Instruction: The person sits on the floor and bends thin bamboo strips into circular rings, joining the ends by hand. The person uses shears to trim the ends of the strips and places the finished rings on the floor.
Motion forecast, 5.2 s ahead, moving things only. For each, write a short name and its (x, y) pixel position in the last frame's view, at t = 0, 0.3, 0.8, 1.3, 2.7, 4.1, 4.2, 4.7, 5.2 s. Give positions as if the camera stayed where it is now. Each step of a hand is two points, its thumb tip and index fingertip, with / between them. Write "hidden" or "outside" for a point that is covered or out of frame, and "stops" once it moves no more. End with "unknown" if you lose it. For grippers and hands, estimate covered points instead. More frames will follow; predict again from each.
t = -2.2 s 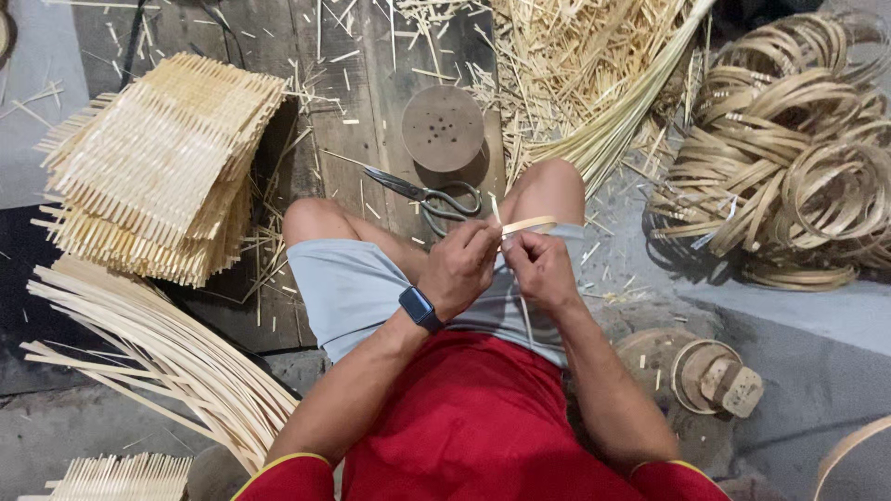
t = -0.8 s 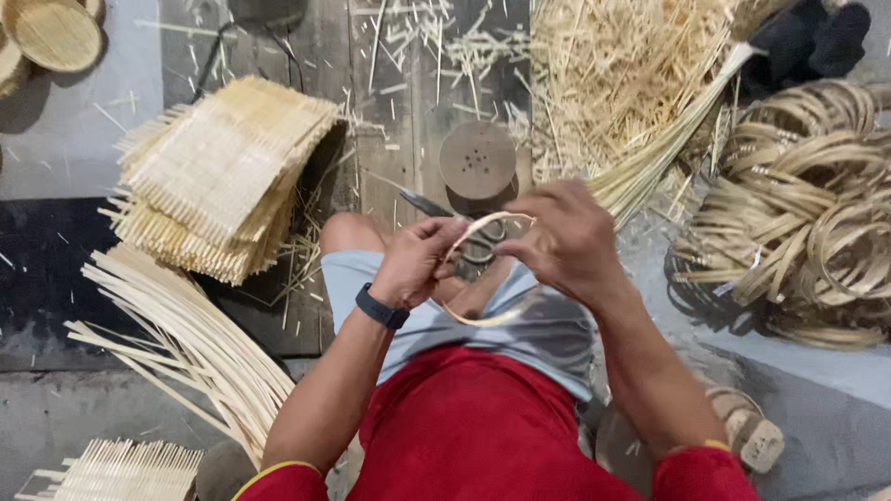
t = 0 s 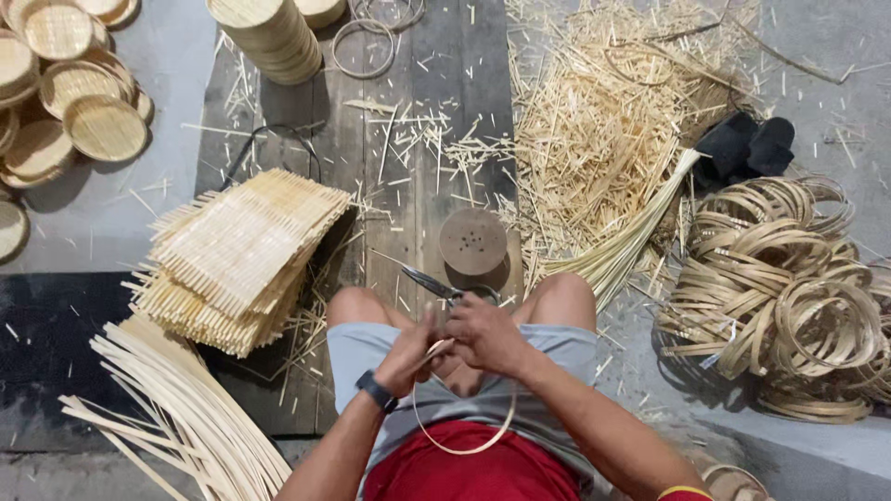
bamboo strip ring: (465, 399) (445, 267) (410, 38) (410, 38) hidden hidden hidden hidden hidden
bamboo strip ring: hidden hidden (169, 432) (134, 415) (517, 339) (507, 264) (504, 263) (548, 319) (482, 287)
thin bamboo binding strip: (452, 345) (496, 250) (454, 282) (461, 276) hidden (516, 305) (514, 304) (506, 319) (501, 319)
left hand: (437, 306)/(441, 346) (273, 348)/(222, 353) (211, 422)/(205, 451) (209, 425)/(220, 416) (514, 308)/(513, 319) (487, 297)/(497, 301) (483, 296)/(494, 301) (509, 340)/(517, 348) (490, 319)/(496, 314)
right hand: (451, 346)/(454, 337) (461, 226)/(460, 219) (431, 302)/(432, 303) (440, 289)/(435, 299) (554, 342)/(523, 326) (546, 314)/(546, 316) (545, 317)/(548, 320) (504, 298)/(510, 301) (503, 312)/(504, 308)

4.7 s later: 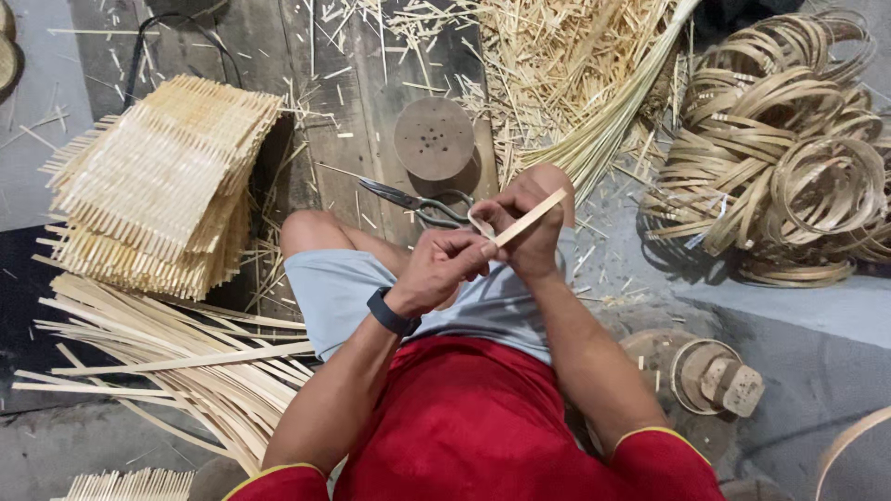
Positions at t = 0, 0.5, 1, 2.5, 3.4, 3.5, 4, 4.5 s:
bamboo strip ring: (526, 223) (452, 197) (524, 271) (457, 170) (429, 248) (444, 259) (461, 297) (466, 297)
thin bamboo binding strip: (482, 228) (475, 230) (437, 210) (454, 244) (463, 195) (466, 196) (481, 192) (469, 199)
left hand: (486, 250)/(495, 257) (464, 230)/(470, 224) (497, 282)/(507, 287) (431, 221)/(434, 194) (438, 197)/(442, 198) (440, 203)/(440, 202) (433, 244)/(440, 219) (445, 236)/(449, 224)
right hand: (478, 205)/(484, 208) (474, 224)/(475, 219) (467, 228)/(464, 241) (466, 266)/(455, 258) (472, 209)/(487, 194) (471, 211)/(477, 183) (457, 206)/(452, 202) (468, 197)/(474, 177)

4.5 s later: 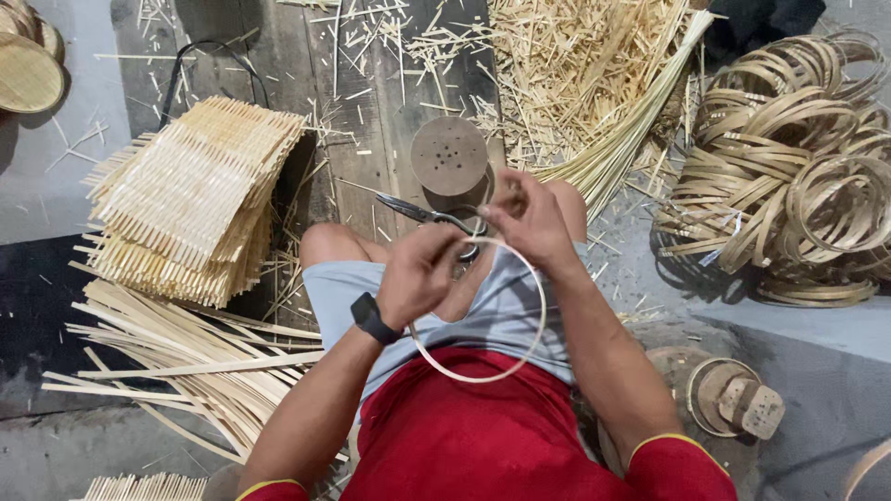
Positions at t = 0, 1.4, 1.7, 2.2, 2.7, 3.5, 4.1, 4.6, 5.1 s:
bamboo strip ring: (477, 309) (477, 228) (537, 226) (533, 248) (470, 183) (471, 193) (470, 210) (486, 320) (457, 255)
thin bamboo binding strip: (482, 213) hidden (498, 243) (504, 271) hidden hidden hidden hidden hidden
left hand: (458, 248)/(461, 236) (445, 194)/(433, 205) (510, 240)/(504, 231) (497, 254)/(494, 249) (493, 261)/(501, 251) (498, 260)/(505, 254) (445, 213)/(453, 203) (446, 207)/(461, 259) (403, 204)/(414, 226)
right hand: (480, 210)/(486, 191) (542, 198)/(532, 200) (515, 231)/(521, 257) (507, 287)/(522, 301) (546, 258)/(551, 288) (525, 267)/(531, 290) (542, 219)/(540, 208) (460, 271)/(457, 259) (498, 191)/(477, 207)

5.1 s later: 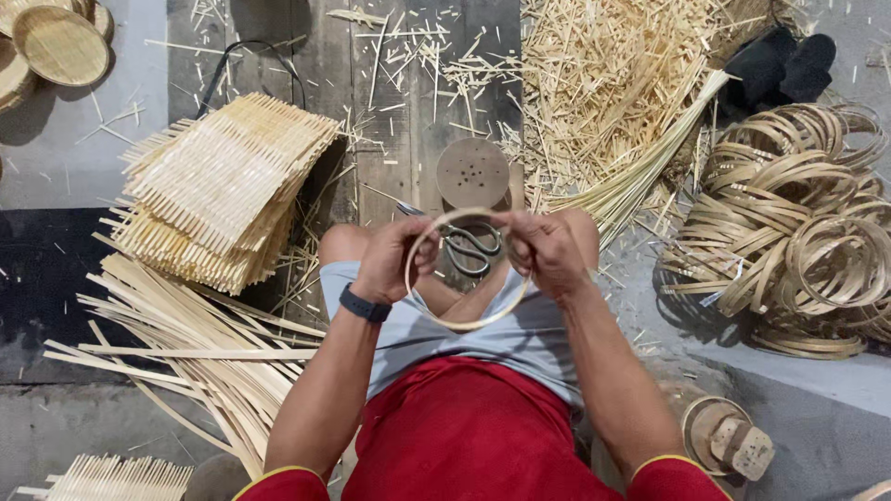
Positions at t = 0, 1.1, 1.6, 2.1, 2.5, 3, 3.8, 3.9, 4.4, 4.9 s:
bamboo strip ring: hidden (200, 352) (282, 303) (507, 258) (515, 263) (542, 270) (534, 294) (539, 294) (530, 314) (502, 320)
left hand: (423, 214)/(430, 236) (254, 344)/(247, 360) (288, 306)/(286, 295) (325, 307)/(327, 305) (414, 212)/(436, 211) (498, 226)/(481, 240) (555, 277)/(530, 288) (553, 281)/(538, 289) (526, 307)/(520, 323) (482, 301)/(489, 316)
right hand: (516, 212)/(495, 224) (439, 242)/(431, 239) (458, 215)/(451, 185) (709, 214)/(665, 199) (625, 239)/(611, 249) (618, 233)/(621, 228) (562, 301)/(550, 285) (560, 293)/(566, 280) (540, 316)/(545, 306) (527, 295)/(529, 298)

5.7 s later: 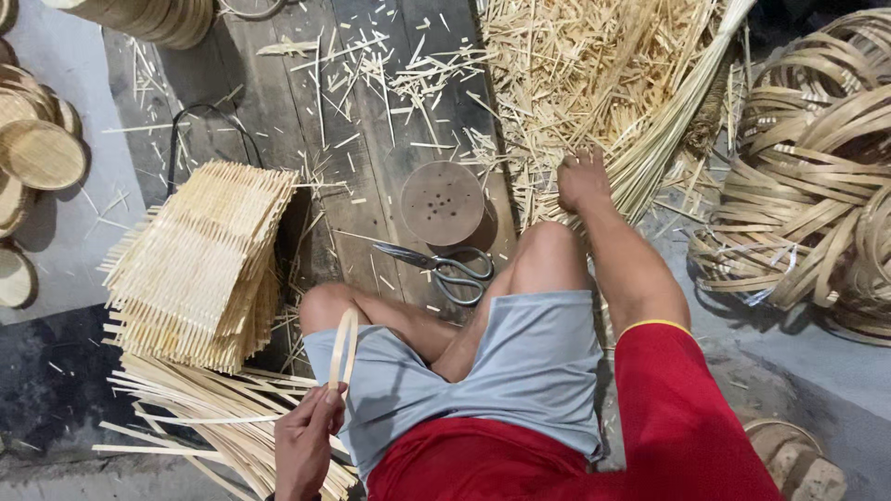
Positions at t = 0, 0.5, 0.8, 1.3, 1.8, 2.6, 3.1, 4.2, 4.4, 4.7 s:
bamboo strip ring: (343, 351) (343, 295) (396, 268) (409, 277) (478, 292) (459, 303) (409, 302) (437, 286) (461, 288) (341, 305)
thin bamboo binding strip: hidden (528, 285) (413, 318) (423, 318) (442, 308) (645, 420) (431, 328) (426, 349) (486, 437) (409, 458)
left hand: (334, 394)/(347, 390) (336, 340)/(349, 337) (391, 321)/(402, 316) (403, 332)/(417, 317) (439, 340)/(453, 339) (428, 330)/(443, 328) (424, 330)/(431, 320) (417, 318)/(422, 296) (416, 304)/(416, 284) (356, 276)/(367, 277)
right hand: (561, 180)/(554, 165) (443, 327)/(436, 319) (430, 327)/(427, 316) (433, 333)/(434, 329) (450, 293)/(445, 290) (455, 320)/(454, 330) (427, 340)/(423, 329) (438, 367)/(428, 364) (448, 324)/(437, 322) (498, 329)/(488, 303)

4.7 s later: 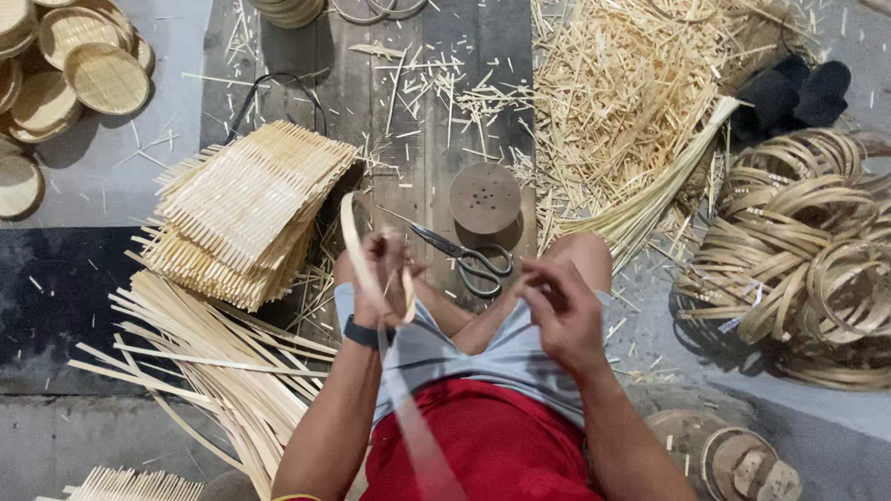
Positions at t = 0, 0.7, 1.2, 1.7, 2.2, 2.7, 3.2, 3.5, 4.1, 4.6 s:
bamboo strip ring: (376, 260) (471, 353) (416, 300) (473, 320) (507, 309) (536, 295) (523, 292) (420, 271) (494, 367) (484, 347)
thin bamboo binding strip: (411, 417) (556, 264) (489, 294) (499, 390) (489, 309) (575, 280) (514, 328) (662, 455) hidden hidden
left hand: (398, 235)/(404, 241) (472, 301)/(479, 289) (456, 268)/(463, 270) (471, 268)/(469, 278) (471, 257)/(461, 263) (506, 308)/(507, 297) (504, 312)/(503, 301) (459, 308)/(461, 297) (449, 274)/(474, 311) (413, 268)/(434, 303)
right hand: (524, 296)/(519, 271) (481, 268)/(488, 272) (487, 291)/(478, 281) (482, 276)/(487, 265) (512, 263)/(505, 251) (516, 308)/(522, 326) (514, 354)/(530, 368) (604, 317)/(603, 328) (467, 332)/(463, 314) (457, 309)/(459, 295)

